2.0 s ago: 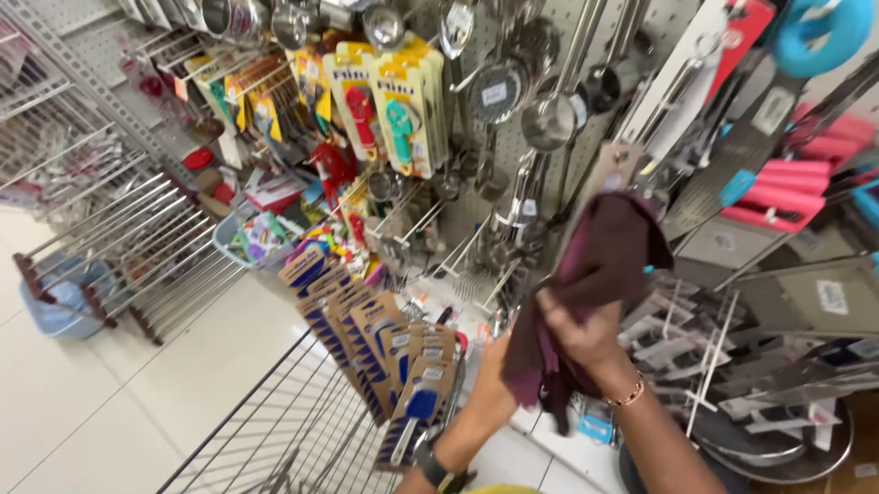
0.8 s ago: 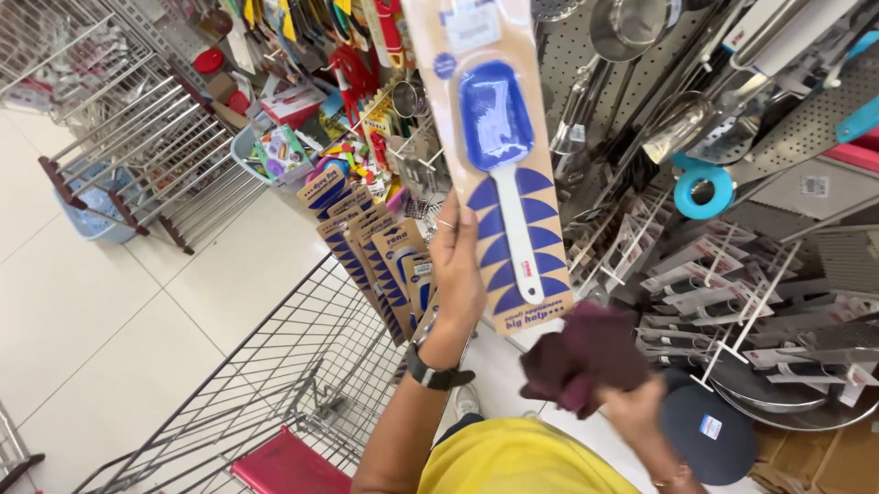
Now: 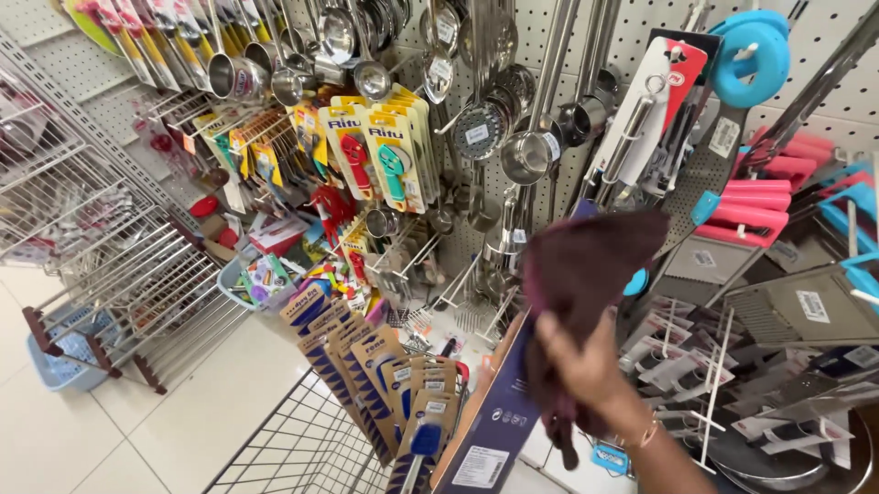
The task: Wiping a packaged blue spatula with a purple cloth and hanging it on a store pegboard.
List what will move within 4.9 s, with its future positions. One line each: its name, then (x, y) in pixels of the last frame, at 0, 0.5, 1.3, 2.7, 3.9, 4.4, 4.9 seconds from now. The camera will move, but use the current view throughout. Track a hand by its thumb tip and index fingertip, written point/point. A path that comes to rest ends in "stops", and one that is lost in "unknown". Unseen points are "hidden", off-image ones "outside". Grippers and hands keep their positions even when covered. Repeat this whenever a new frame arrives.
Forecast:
purple cloth: (584, 288) (570, 270) (526, 319) hidden hidden hidden hidden
packaged blue spatula: (515, 377) (530, 372) (492, 301) (516, 217) (720, 261) (796, 210) hidden
left hand: (516, 356)/(512, 291) (537, 429)/(523, 330) (476, 320)/(461, 272) (482, 294)/(442, 236) (601, 306)/(615, 269) unknown
right hand: (536, 337)/(537, 307) (548, 288)/(574, 229) (505, 365)/(501, 323) (541, 320)/(555, 271) (662, 233)/(709, 150) (779, 241)/(866, 185) unknown

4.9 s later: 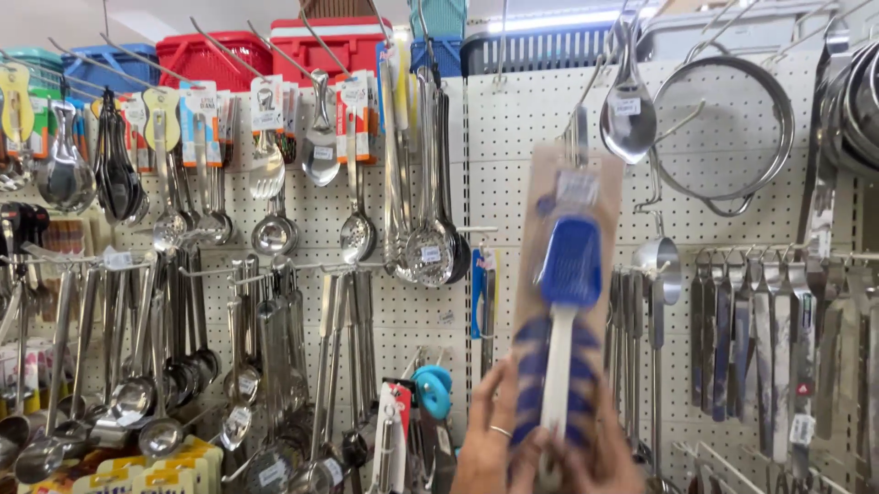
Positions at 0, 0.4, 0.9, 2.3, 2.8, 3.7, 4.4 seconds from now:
packaged blue spatula: (564, 302) (533, 117) (515, 86) (511, 121) (517, 113) (460, 145) hidden
left hand: (529, 414)/(502, 353) (520, 232)/(510, 177) (511, 177)/(507, 133) (526, 194)/(501, 153) (518, 184)/(503, 141) (436, 257)/(418, 223) outside

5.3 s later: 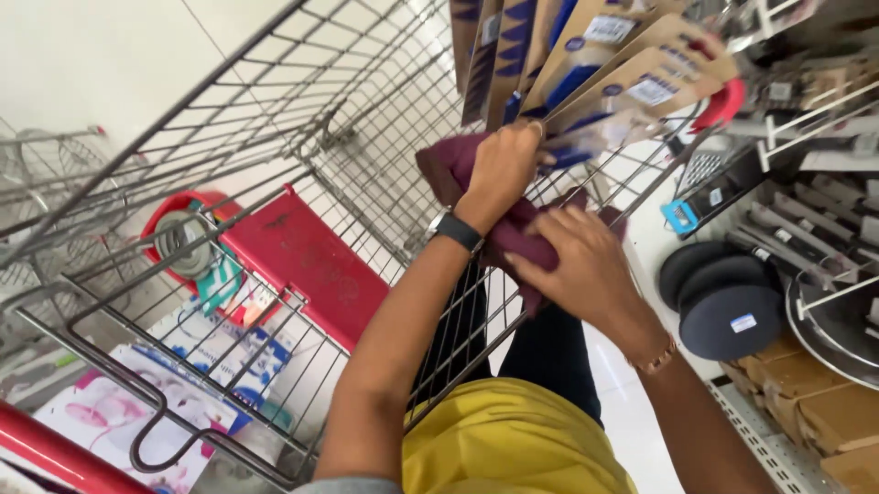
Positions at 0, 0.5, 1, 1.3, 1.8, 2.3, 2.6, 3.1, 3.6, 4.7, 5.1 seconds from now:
purple cloth: (501, 220) outside hidden outside hidden hidden hidden outside hidden outside outside
packaged blue spatula: (591, 134) (719, 199) outside outside outside outside outside hidden outside hidden hidden
left hand: (547, 147)/(535, 135) (650, 207)/(649, 154) (865, 244)/outside outside outside outside outside outside outside unknown
right hand: (518, 260)/(539, 236) outside outside outside outside outside outside outside unknown

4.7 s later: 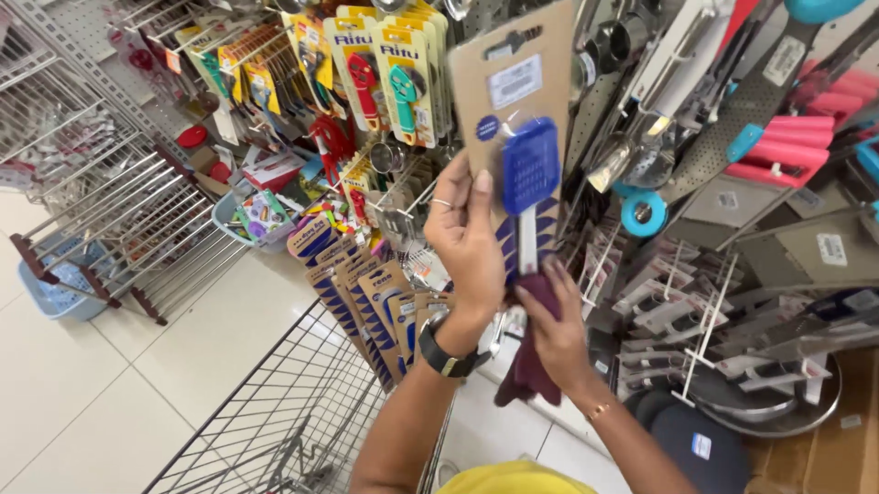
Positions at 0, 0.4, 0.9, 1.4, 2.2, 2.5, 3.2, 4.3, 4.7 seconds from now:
purple cloth: (536, 336) (578, 337) (546, 304) (609, 304) (571, 380) (551, 390) (485, 353) hidden hidden
packaged blue spatula: (525, 192) (521, 183) (552, 282) (579, 291) (573, 151) (459, 86) (472, 89) outside hidden
left hand: (477, 179)/(470, 152) (493, 157)/(448, 104) (544, 224)/(569, 205) (572, 240)/(576, 199) (557, 234)/(529, 200) (511, 166)/(454, 139) (476, 197)/(418, 146) outside unknown
right hand: (534, 311)/(532, 282) (559, 296)/(568, 253) (542, 294)/(561, 256) (624, 187)/(636, 154) (567, 272)/(577, 232) (547, 310)/(549, 287) (492, 276)/(507, 245) outside unknown

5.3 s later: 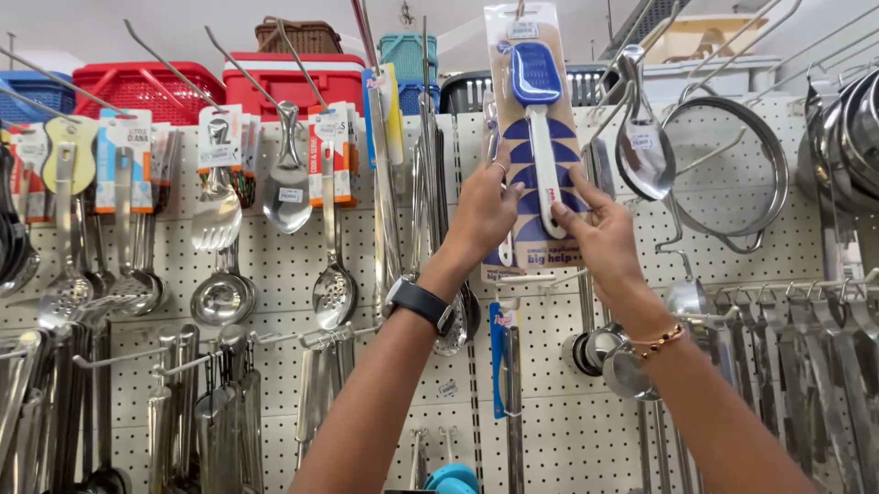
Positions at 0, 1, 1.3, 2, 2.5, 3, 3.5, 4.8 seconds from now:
packaged blue spatula: (536, 130) (511, 174) (517, 173) hidden hidden hidden hidden hidden
left hand: (519, 186)/(503, 141) (508, 231)/(482, 191) (514, 240)/(488, 194) (417, 448)/(383, 406) unknown
right hand: (554, 209)/(570, 172) (522, 236)/(535, 209) (524, 241)/(535, 218) (552, 442)/(543, 404) unknown

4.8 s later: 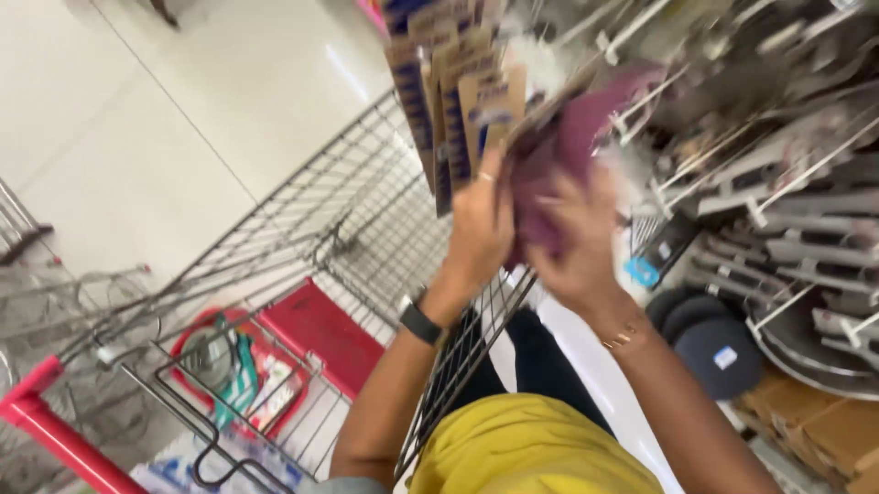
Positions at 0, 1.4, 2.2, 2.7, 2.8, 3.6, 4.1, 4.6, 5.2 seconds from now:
purple cloth: (570, 158) (807, 249) hidden (620, 254) (606, 252) (752, 169) (859, 120) (809, 117) (459, 205)
packaged blue spatula: (529, 144) (623, 142) (717, 124) (843, 95) (798, 93) outside (795, 131) (764, 206) outside
left hand: (499, 172)/(495, 144) (585, 108)/(585, 87) (680, 83)/(715, 28) outside outside outside (686, 114)/(714, 13) (702, 150)/(716, 5) outside
right hand: (544, 229)/(561, 202) (612, 168)/(633, 70) (741, 86)/outside (701, 145)/(754, 93) (666, 165)/(723, 120) (828, 142)/(860, 103) (656, 205)/(811, 98) (811, 4)/outside (463, 225)/(506, 128)

